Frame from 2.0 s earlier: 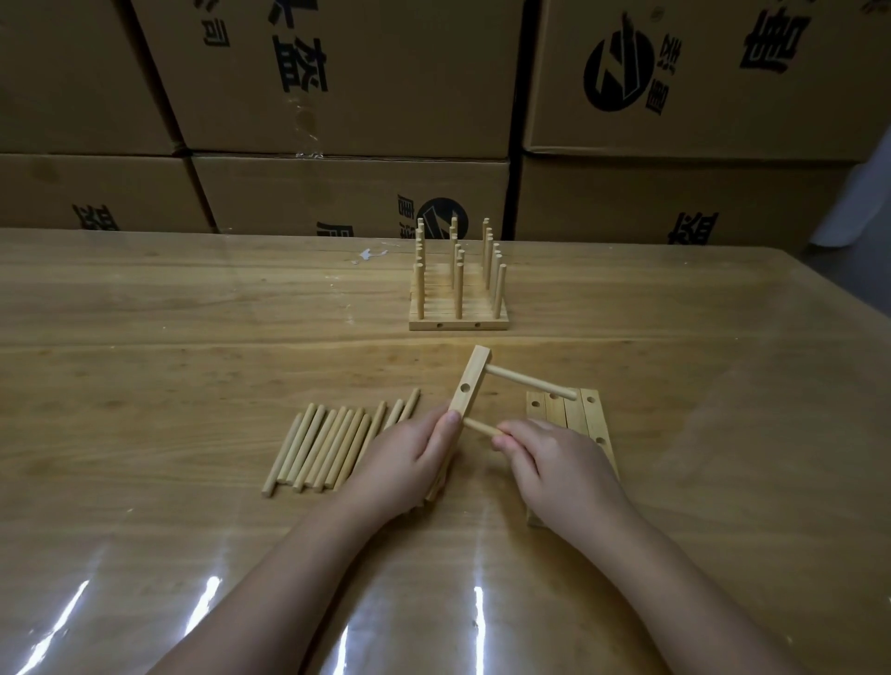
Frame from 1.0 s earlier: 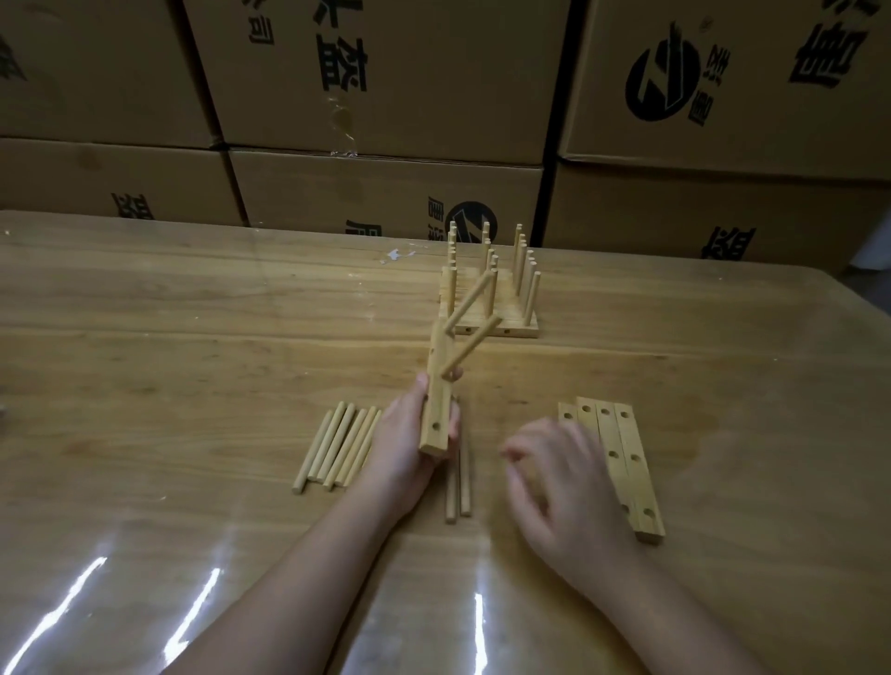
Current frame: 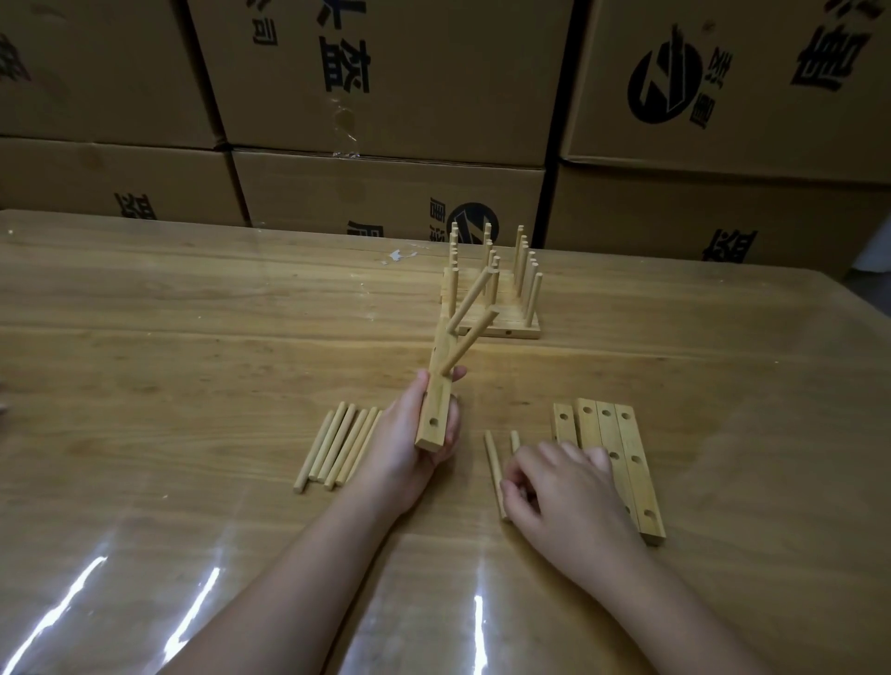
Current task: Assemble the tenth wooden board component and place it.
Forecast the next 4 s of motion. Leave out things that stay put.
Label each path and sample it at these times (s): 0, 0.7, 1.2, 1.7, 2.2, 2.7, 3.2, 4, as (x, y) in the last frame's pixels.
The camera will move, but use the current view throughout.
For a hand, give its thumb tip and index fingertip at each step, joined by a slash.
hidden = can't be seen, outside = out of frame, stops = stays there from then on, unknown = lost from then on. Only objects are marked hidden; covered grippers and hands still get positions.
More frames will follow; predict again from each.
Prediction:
wooden bar with holes: (437, 381) (447, 388) (448, 393) (454, 395) (458, 398) (463, 401) (451, 387) (464, 394)
wooden dowel: (469, 342) (491, 355) (511, 380) (515, 392) (518, 402) (523, 410) (511, 372) (521, 404)
wooden dowel: (517, 457) (496, 441) (492, 451) (501, 457) (505, 466) (508, 474) (523, 440) (512, 473)
left hand: (425, 369)/(471, 374) (437, 369)/(473, 380) (446, 377)/(465, 405) (448, 381)/(456, 414) (453, 388)/(463, 418) (465, 396)/(470, 419) (445, 379)/(475, 398) (453, 387)/(482, 411)
right hand: (501, 473)/(500, 478) (507, 449)/(492, 450) (506, 453)/(492, 443) (521, 447)/(506, 456) (518, 461)/(503, 464) (512, 472)/(495, 471) (549, 431)/(538, 439) (521, 457)/(548, 511)

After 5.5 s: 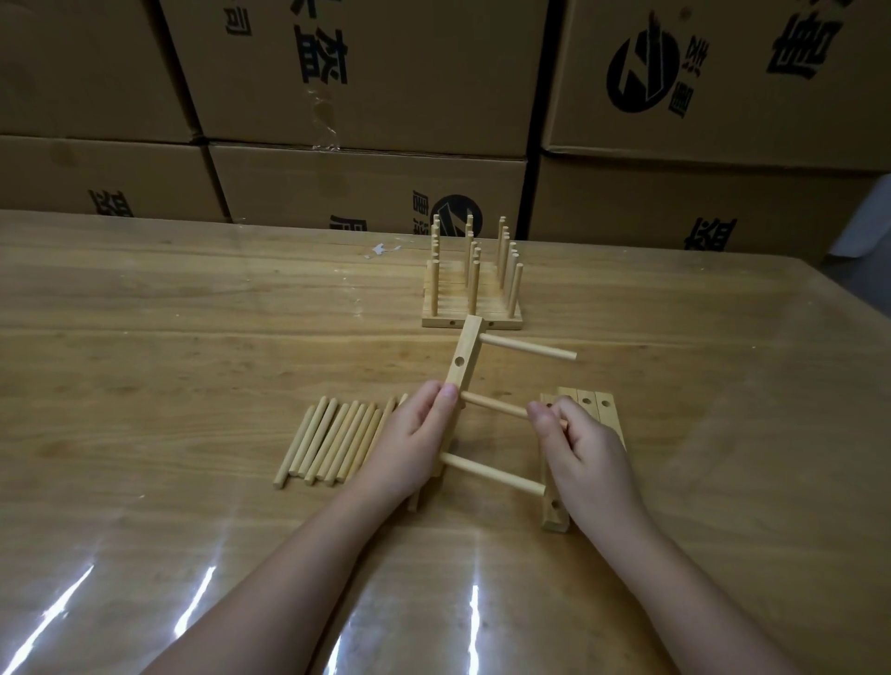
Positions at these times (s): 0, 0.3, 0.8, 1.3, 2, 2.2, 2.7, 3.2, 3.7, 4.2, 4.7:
wooden bar with holes: (454, 390) (454, 391) (454, 394) (456, 399) (463, 405) (465, 409) (468, 411) (443, 387) (461, 400) (485, 412) (544, 408)
wooden dowel: (508, 408) (509, 410) (509, 410) (512, 417) (508, 425) (509, 429) (506, 433) (503, 386) (482, 345) (479, 362) (546, 362)
wooden dowel: (493, 475) (493, 475) (497, 475) (495, 483) (495, 492) (497, 499) (499, 507) (499, 452) (544, 370) (540, 360) (603, 361)
left hand: (453, 387)/(469, 409) (454, 388)/(466, 414) (451, 391)/(466, 414) (455, 395)/(466, 419) (461, 399)/(473, 425) (467, 403)/(470, 431) (470, 408)/(464, 432) (445, 379)/(459, 406) (471, 397)/(474, 384) (442, 386)/(436, 367) (467, 401)/(461, 353)
right hand: (534, 409)/(551, 450) (530, 411)/(550, 450) (534, 410)/(544, 450) (540, 408)/(547, 457) (508, 431)/(497, 421) (510, 433)/(498, 436) (513, 431)/(506, 463) (602, 371)/(549, 367) (510, 426)/(514, 399) (544, 413)/(534, 389) (600, 398)/(593, 378)

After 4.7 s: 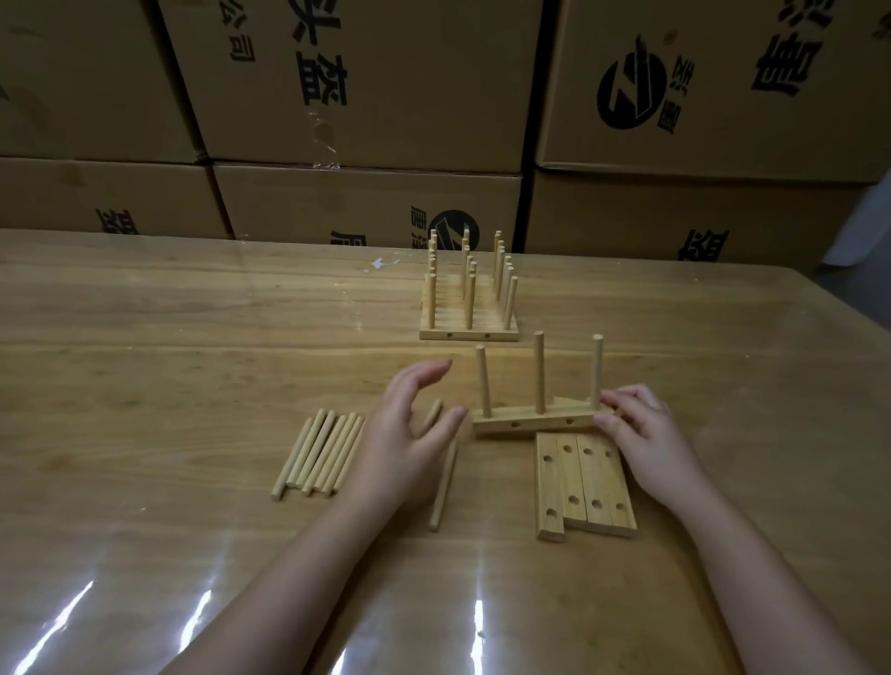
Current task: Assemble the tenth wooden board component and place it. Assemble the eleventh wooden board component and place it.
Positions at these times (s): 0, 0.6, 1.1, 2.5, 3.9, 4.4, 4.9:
wooden bar with holes: (539, 419) (538, 421) (534, 421) (510, 399) (470, 342) stops
wooden dowel: (540, 373) (545, 378) (539, 384) (510, 357) (469, 309) stops
wooden dowel: (596, 372) (596, 384) (595, 383) (564, 365) (509, 310) stops
wooden dowel: (443, 486) (443, 486) (443, 486) (443, 486) (443, 486) (454, 491) (465, 496)
wooden bar with holes: (617, 480) (617, 480) (617, 480) (617, 480) (617, 480) (626, 462) (500, 486)
left hand: (462, 412)/(455, 365) (567, 347)/(581, 310) (545, 354)/(553, 348) (457, 399)/(456, 380) (439, 376)/(427, 350) (503, 446)/(498, 430) (509, 461)/(504, 417)
right hand: (593, 409)/(587, 388) (585, 415)/(583, 397) (586, 415)/(582, 395) (587, 412)/(587, 393) (586, 413)/(582, 385) (636, 399)/(624, 379) (521, 416)/(519, 395)

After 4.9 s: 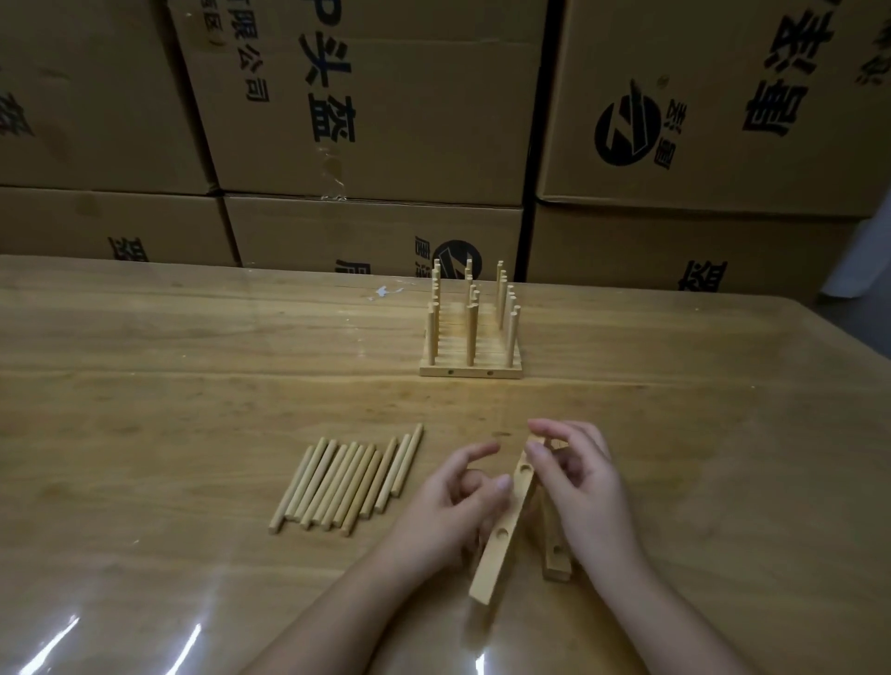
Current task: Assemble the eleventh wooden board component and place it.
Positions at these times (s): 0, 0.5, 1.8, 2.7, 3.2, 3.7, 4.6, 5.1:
wooden dowel: (472, 532) (481, 537) (530, 429) (541, 435) (544, 441) (488, 363) (448, 349) (473, 368)
wooden bar with holes: (507, 522) (440, 455) (461, 468) (463, 478) (468, 481) (433, 446) (420, 441) (437, 453)
wooden dowel: (408, 459) (408, 459) (408, 459) (408, 459) (408, 459) (436, 464) (488, 472) (486, 470)
wooden dowel: (393, 472) (393, 472) (393, 472) (393, 472) (393, 472) (424, 478) (475, 489) (478, 501)
left hand: (515, 495)/(510, 448) (450, 429)/(466, 434) (479, 439)/(493, 415) (485, 456)/(495, 415) (488, 461)/(500, 421) (434, 415)/(448, 395) (420, 409)/(439, 409) (442, 423)/(467, 424)
right hand: (527, 448)/(525, 426) (498, 523)/(463, 497) (535, 441)/(539, 431) (542, 443)/(537, 433) (540, 444)/(537, 436) (591, 419)/(571, 390) (487, 489)/(463, 466) (494, 506)/(461, 488)

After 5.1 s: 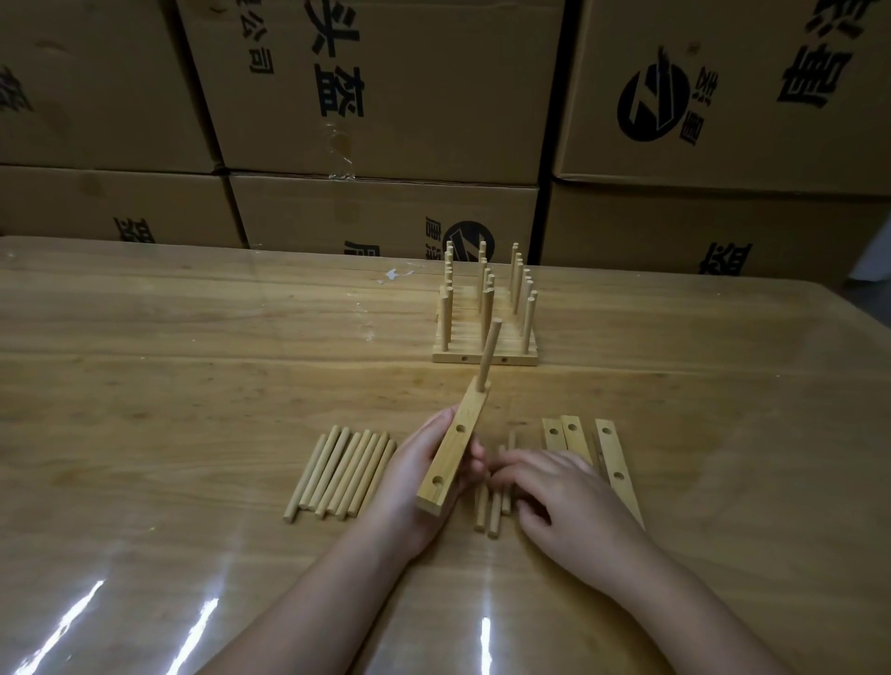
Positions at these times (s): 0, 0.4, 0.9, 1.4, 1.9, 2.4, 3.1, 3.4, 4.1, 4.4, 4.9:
wooden dowel: (489, 355) (496, 359) (500, 360) (501, 362) (513, 380) (527, 392) (459, 347) (450, 347) (449, 331) (450, 342) (454, 349)
wooden bar with holes: (454, 444) (458, 447) (457, 447) (449, 447) (448, 449) (456, 455) (436, 438) (433, 435) stops
wooden dowel: (510, 466) (510, 461) (525, 414) (500, 440) (504, 441) (513, 447) (446, 381) (434, 377) (443, 379) (453, 385) (462, 392)
wooden dowel: (497, 494) (485, 489) (485, 489) (485, 489) (485, 489) (485, 489) (487, 487) (493, 491) (523, 450) (498, 457) (486, 471)
left hand: (458, 412)/(483, 414) (461, 413)/(485, 411) (458, 411)/(483, 421) (452, 409)/(473, 419) (457, 413)/(479, 411) (468, 422)/(483, 411) (436, 406)/(462, 413) (436, 409)/(465, 406) (428, 400)/(449, 412) (419, 397)/(444, 411) (416, 400)/(436, 404)
right hand: (511, 497)/(477, 478) (511, 541)/(487, 519) (549, 452)/(558, 441) (543, 453)/(519, 432) (553, 445)/(529, 428) (557, 444)/(531, 432) (500, 525)/(477, 514) (505, 530)/(485, 525) (539, 453)/(536, 451) (524, 466)/(514, 452) (524, 468)/(497, 456)

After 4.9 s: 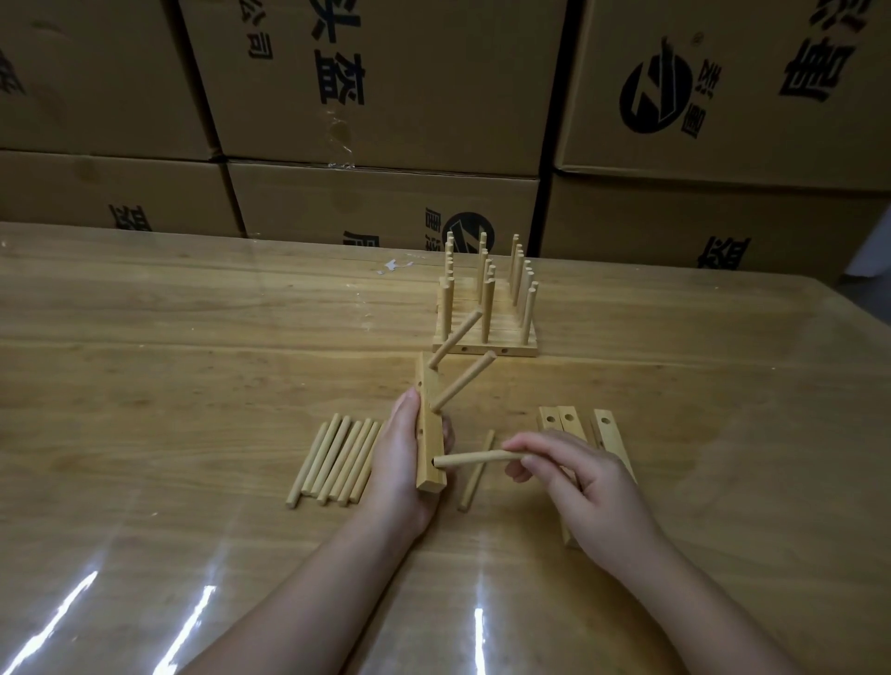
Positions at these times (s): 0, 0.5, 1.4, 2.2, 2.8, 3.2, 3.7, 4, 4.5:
wooden dowel: (455, 338) (468, 345) (483, 354) (439, 332) (499, 410) (516, 425) (518, 430) (519, 430) (515, 424)
wooden bar with holes: (430, 422) (433, 426) (440, 428) (481, 400) (556, 439) (568, 463) stops
wooden dowel: (464, 381) (476, 394) (489, 406) (495, 348) (561, 401) (581, 425) stops
wooden dowel: (487, 458) (488, 463) (489, 470) (555, 362) (623, 394) (647, 421) (654, 433) stops
left hand: (417, 388)/(437, 393) (420, 391)/(437, 382) (426, 394)/(445, 381) (465, 398)/(471, 393) (511, 453)/(509, 433) (521, 468)/(517, 446) (526, 471)/(521, 445) (527, 470)/(518, 443) (520, 468)/(519, 423)
right hand: (525, 455)/(499, 443) (542, 455)/(507, 448) (536, 465)/(500, 462) (544, 430)/(544, 410) (610, 440)/(598, 418) (583, 443)/(586, 383) (580, 452)/(567, 420) stops

